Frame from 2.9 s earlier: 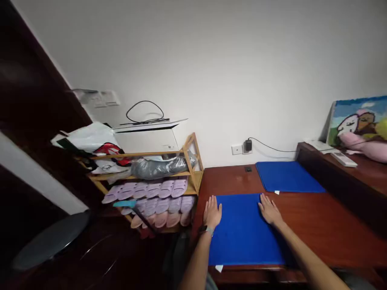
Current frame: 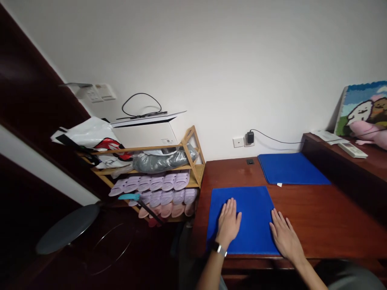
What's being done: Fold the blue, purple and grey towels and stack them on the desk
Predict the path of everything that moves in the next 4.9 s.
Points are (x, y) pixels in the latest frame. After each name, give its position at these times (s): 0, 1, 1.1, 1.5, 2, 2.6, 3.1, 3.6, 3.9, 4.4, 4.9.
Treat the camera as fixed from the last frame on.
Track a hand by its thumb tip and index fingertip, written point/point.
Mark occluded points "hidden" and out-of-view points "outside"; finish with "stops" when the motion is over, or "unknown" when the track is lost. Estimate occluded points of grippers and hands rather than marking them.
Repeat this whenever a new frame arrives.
blue towel with white tag: (245, 219) (245, 219) (245, 219) (243, 219) (250, 220) (307, 216) (299, 143) (294, 162) (321, 163) (311, 167) (296, 155)
left hand: (239, 214)/(236, 200) (238, 237)/(235, 219) (229, 238)/(227, 221) (212, 259)/(217, 245) unknown
right hand: (270, 225)/(272, 211) (272, 235)/(273, 220) (272, 234)/(272, 219) (284, 255)/(280, 243) (309, 258)/(295, 246) (349, 177)/(340, 178) (331, 137)/(327, 136) (332, 178)/(328, 177) (371, 165)/(366, 160) (349, 140)/(346, 139) (334, 159)/(328, 157)

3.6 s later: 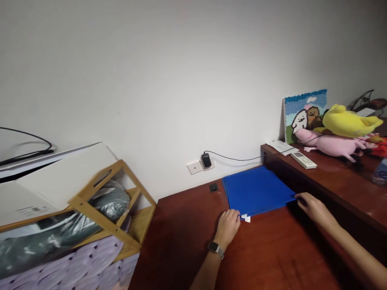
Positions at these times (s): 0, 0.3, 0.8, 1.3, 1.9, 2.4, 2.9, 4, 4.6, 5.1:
blue towel with white tag: (257, 191) (280, 216) (272, 211) (257, 182) (259, 197) (260, 201) (271, 198) (257, 198) (260, 202) (267, 227)
blue towel with white tag: (255, 195) (255, 195) (255, 195) (255, 195) (255, 195) (255, 195) (255, 195) hidden hidden (265, 228)
left hand: (236, 216)/(240, 217) (225, 211)/(230, 207) (225, 174)/(227, 173) (239, 198)/(242, 199) (245, 224)/(250, 226) (250, 234)/(253, 237) (225, 185)/(229, 182) (251, 228)/(254, 231) (253, 239)/(256, 239) (238, 264)/(242, 264)
right hand: (298, 201)/(295, 198) (333, 198)/(325, 188) (301, 159)/(299, 158) (294, 177)/(289, 174) (301, 206)/(295, 202) (303, 204)/(296, 201) (315, 166)/(311, 161) (296, 193)/(291, 194) (299, 201)/(297, 200) (304, 225)/(306, 230)

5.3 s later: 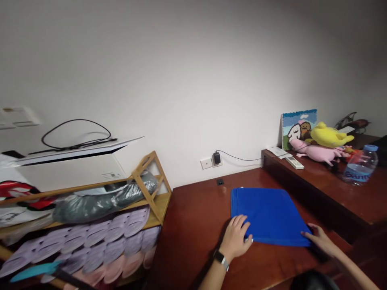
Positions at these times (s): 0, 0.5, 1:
blue towel with white tag: (267, 215) (279, 230) (273, 228)
blue towel with white tag: (265, 218) (277, 234) (267, 235)
left hand: (251, 237)/(252, 226) (272, 270)/(269, 247) (265, 260)/(264, 243)
right hand: (301, 227)/(305, 227) (318, 235)/(320, 234) (295, 230)/(294, 223)

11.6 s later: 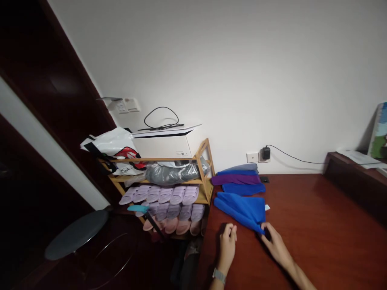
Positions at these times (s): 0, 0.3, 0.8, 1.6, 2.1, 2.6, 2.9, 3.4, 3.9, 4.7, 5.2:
blue towel with white tag: (243, 209) (274, 244) (291, 266) (269, 257) (277, 275) (279, 263) (297, 239) (317, 272) (318, 277) (289, 236) (293, 254)
left hand: (235, 225)/(236, 236) (230, 224)/(229, 228) (237, 228)/(237, 234) (277, 255)/(272, 246) (268, 264)/(281, 255) (245, 216)/(248, 209) (228, 177)/(229, 172) (184, 194)/(181, 190) (209, 188)/(207, 189) (216, 248)/(218, 248) (212, 278)/(218, 268)
right hand: (261, 234)/(260, 232) (306, 275)/(301, 272) (323, 278)/(319, 280) (276, 273)/(273, 270) (280, 268)/(272, 260) (322, 280)/(309, 266) (374, 232)/(365, 220) unknown

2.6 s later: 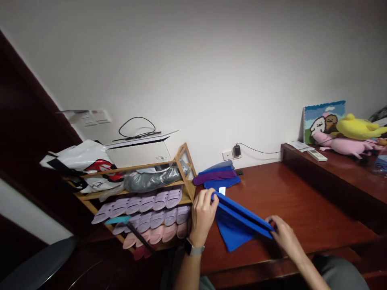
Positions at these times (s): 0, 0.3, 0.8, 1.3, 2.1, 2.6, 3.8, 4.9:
blue towel with white tag: (239, 221) (246, 200) (256, 214) (265, 225) (256, 211) (259, 223) (264, 225) (264, 225)
left hand: (215, 195)/(217, 191) (198, 168)/(200, 165) (165, 185)/(162, 185) (187, 183)/(187, 185) (199, 235)/(202, 235) (198, 259)/(203, 250) (212, 208)/(210, 201) (212, 209)/(209, 200)
right hand: (272, 229)/(265, 224) (294, 189)/(291, 183) unknown

